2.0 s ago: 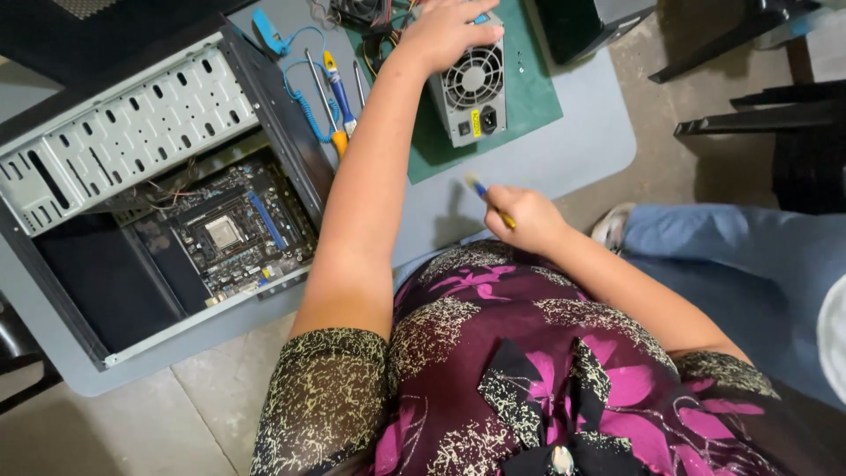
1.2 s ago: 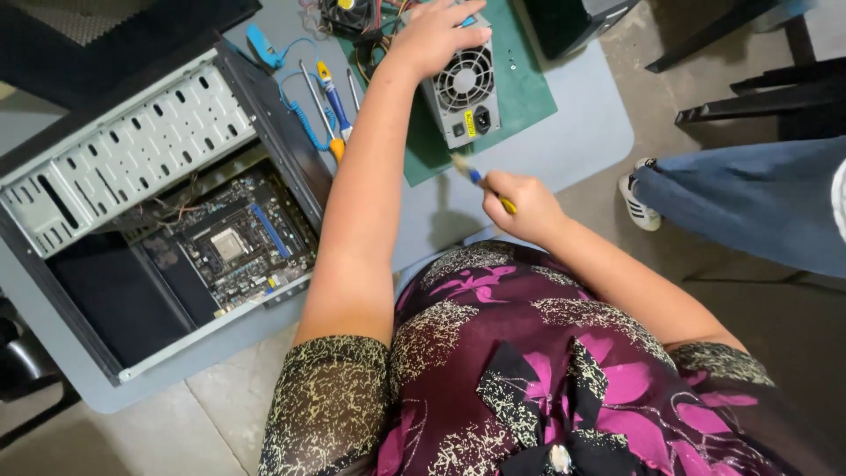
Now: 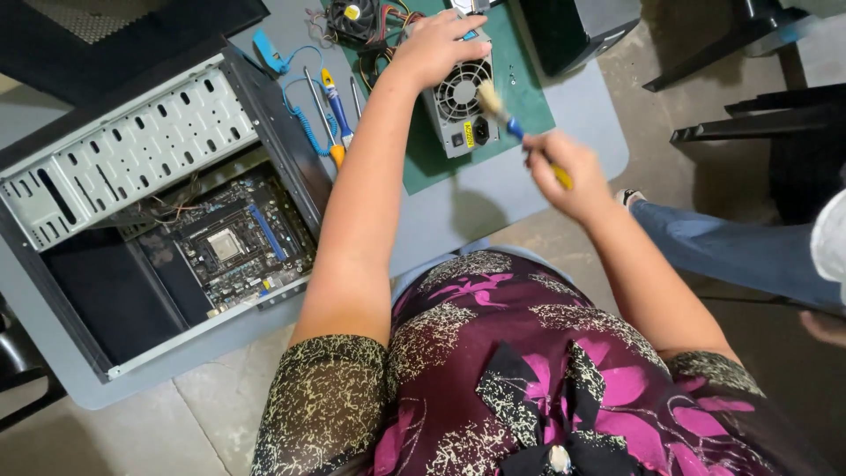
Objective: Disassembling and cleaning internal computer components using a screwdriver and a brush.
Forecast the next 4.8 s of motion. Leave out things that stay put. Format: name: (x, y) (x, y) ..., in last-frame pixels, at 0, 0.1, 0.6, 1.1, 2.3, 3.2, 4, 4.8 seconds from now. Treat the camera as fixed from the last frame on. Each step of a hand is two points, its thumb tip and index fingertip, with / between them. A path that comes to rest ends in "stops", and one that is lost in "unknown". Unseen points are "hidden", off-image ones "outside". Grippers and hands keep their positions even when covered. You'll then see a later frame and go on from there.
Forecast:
blue and yellow paintbrush: (521, 134) (515, 167) (520, 179) (509, 188) (498, 175) (463, 197) (527, 108) (468, 134)
left hand: (485, 47)/(481, 15) (484, 46)/(482, 14) (482, 46)/(479, 14) (479, 44)/(477, 14) (475, 39)/(479, 13) (475, 39)/(477, 9) (476, 39)/(476, 10) (458, 1)/(477, 8)
right hand: (534, 155)/(525, 147) (529, 186)/(523, 183) (532, 190)/(527, 189) (524, 200)/(516, 195) (511, 199)/(503, 186) (479, 217)/(479, 220) (537, 135)/(531, 124) (482, 160)/(473, 146)

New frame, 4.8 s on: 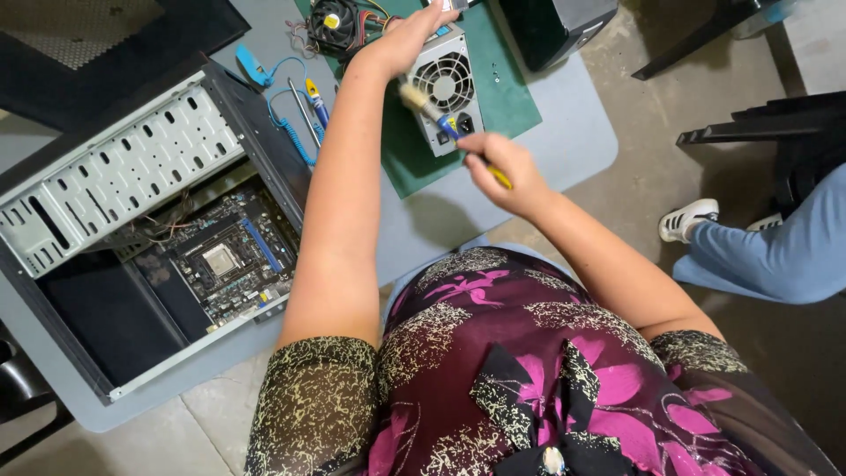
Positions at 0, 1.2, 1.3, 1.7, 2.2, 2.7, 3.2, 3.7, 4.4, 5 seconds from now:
blue and yellow paintbrush: (455, 134) (449, 158) (440, 200) (480, 130) (495, 115) (472, 138) (525, 90) (471, 116) (466, 105) (531, 60)
left hand: (436, 1)/(457, 7) outside/(454, 5) outside/(454, 4) (435, 1)/(453, 5) (437, 6)/(455, 7) (442, 11)/(448, 8) (443, 11)/(442, 4) (446, 10)/outside (446, 15)/(446, 11) (451, 24)/(457, 8)
right hand: (470, 159)/(461, 146) (466, 204)/(467, 201) (451, 218)/(455, 219) (498, 164)/(484, 151) (517, 145)/(499, 136) (492, 166)/(478, 159) (546, 107)/(532, 102) (492, 129)/(476, 130) (487, 123)/(471, 116) (541, 79)/(529, 74)

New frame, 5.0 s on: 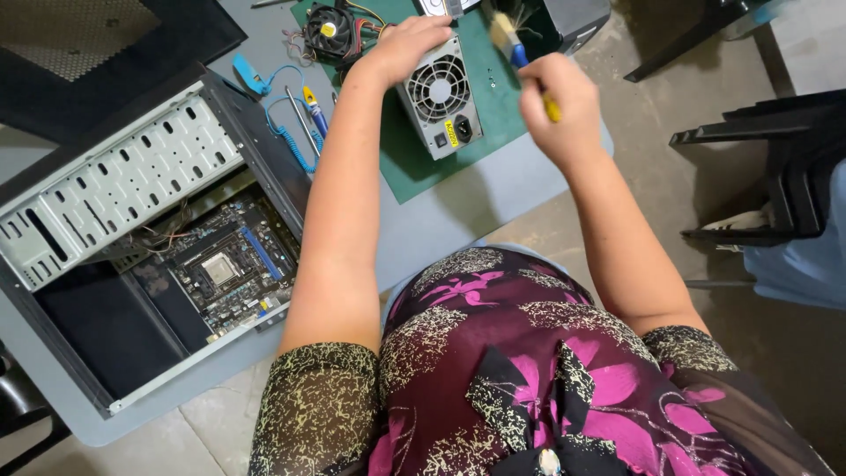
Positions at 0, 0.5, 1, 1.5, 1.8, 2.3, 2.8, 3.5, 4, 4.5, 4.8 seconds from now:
blue and yellow paintbrush: (524, 65) (521, 80) (466, 129) (490, 118) (464, 152) (502, 120) (491, 142) (499, 94) (483, 121) (484, 93) (510, 144)
right hand: (534, 83)/(521, 78) (539, 98)/(523, 96) (485, 147)/(473, 143) (514, 133)/(501, 130) (480, 169)/(471, 164) (525, 140)/(510, 134) (517, 145)/(504, 147) (518, 119)/(502, 113) (506, 145)/(491, 137) (504, 115)/(495, 114) (524, 148)/(520, 153)

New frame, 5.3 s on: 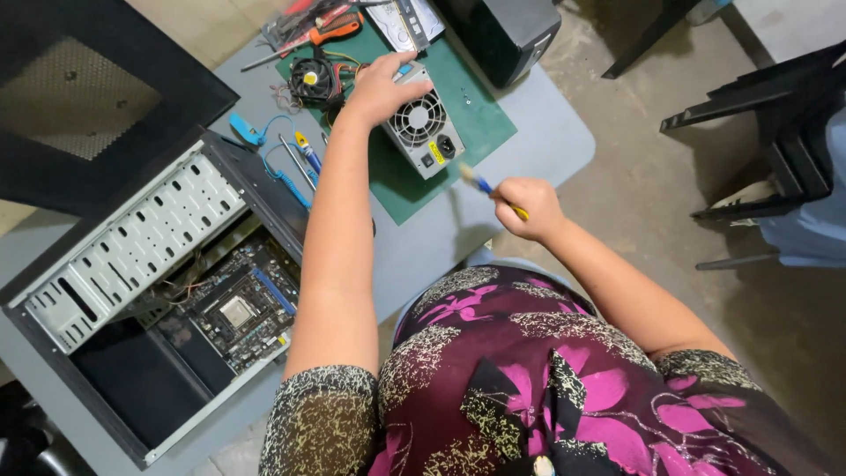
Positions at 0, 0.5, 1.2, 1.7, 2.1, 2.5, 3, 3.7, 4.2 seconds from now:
blue and yellow paintbrush: (489, 190) (450, 194) (557, 111) (469, 98) (445, 125) (443, 148) (444, 117) (491, 72) (459, 112)
grey power supply with cables: (419, 120) (421, 129) (434, 132) (442, 148) (441, 150) (441, 152) (440, 154) (440, 154) (424, 162)
left hand: (427, 84)/(415, 53) (434, 99)/(421, 58) (477, 173)/(425, 116) (485, 186)/(412, 134) (450, 208)/(401, 177) (451, 197)/(415, 174) (452, 200)/(412, 170) (466, 170)/(408, 140) (424, 169)/(367, 135)
right hand: (505, 202)/(496, 201) (469, 216)/(460, 210) (554, 102)/(562, 92) (456, 107)/(443, 89) (448, 137)/(431, 140) (440, 179)/(441, 184) (430, 144)/(436, 149) (477, 91)/(462, 97) (418, 130)/(412, 123)

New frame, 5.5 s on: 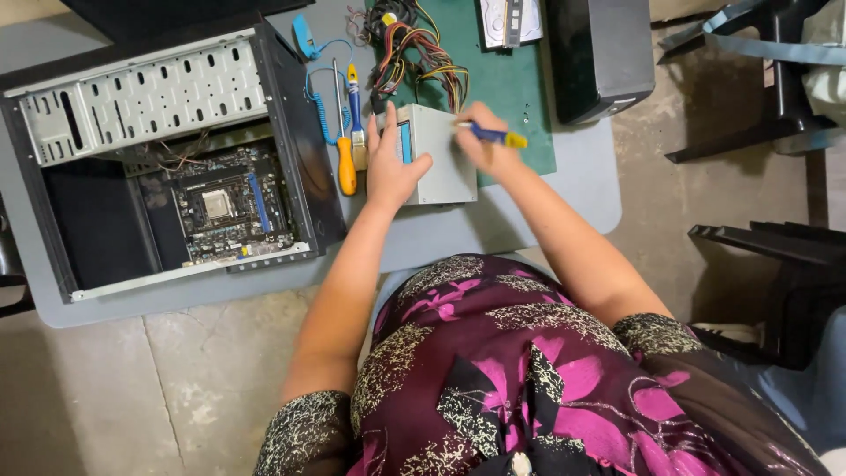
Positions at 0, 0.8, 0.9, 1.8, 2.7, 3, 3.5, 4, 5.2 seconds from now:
blue and yellow paintbrush: (486, 134) (505, 143) (491, 154) (501, 194) (508, 183) (494, 184) (481, 191) (482, 192) (512, 142)
left hand: (426, 158)/(390, 104) (420, 156)/(384, 103) (419, 151)/(384, 103) (420, 145)/(385, 105) stops
right hand: (463, 127)/(458, 119) (473, 145)/(468, 139) (445, 150)/(442, 147) (469, 189)/(466, 186) (479, 183)/(476, 182) (444, 192)/(441, 189) (435, 190)/(432, 195) (449, 185)/(446, 190) (486, 151)/(490, 163)

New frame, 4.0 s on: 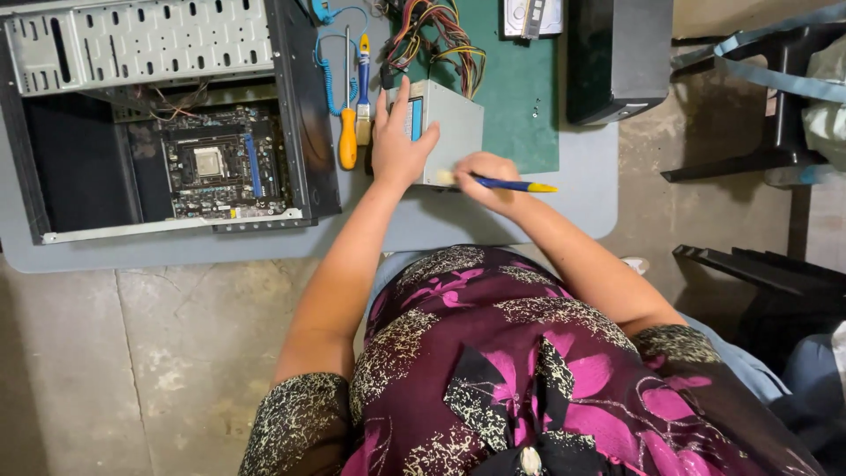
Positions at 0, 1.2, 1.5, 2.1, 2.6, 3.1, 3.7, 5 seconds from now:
blue and yellow paintbrush: (494, 182) (528, 137) (516, 112) (524, 125) (502, 178) (555, 108) (513, 82) (501, 66)
grey power supply with cables: (442, 134) (441, 134) (441, 135) (443, 135) (437, 140) (448, 145) (470, 141) (471, 143)
left hand: (434, 124)/(405, 78) (432, 124)/(402, 78) (436, 124)/(403, 76) (437, 125)/(404, 77) (433, 115)/(370, 91) (462, 158)/(406, 106) (475, 180)/(438, 120) (468, 189)/(433, 122)
right hand: (462, 172)/(457, 176) (501, 142)/(503, 155) (482, 115)/(480, 123) (485, 127)/(485, 142) (456, 179)/(457, 187) (504, 90)/(506, 98) (482, 94)/(490, 92) (449, 85)/(482, 109)

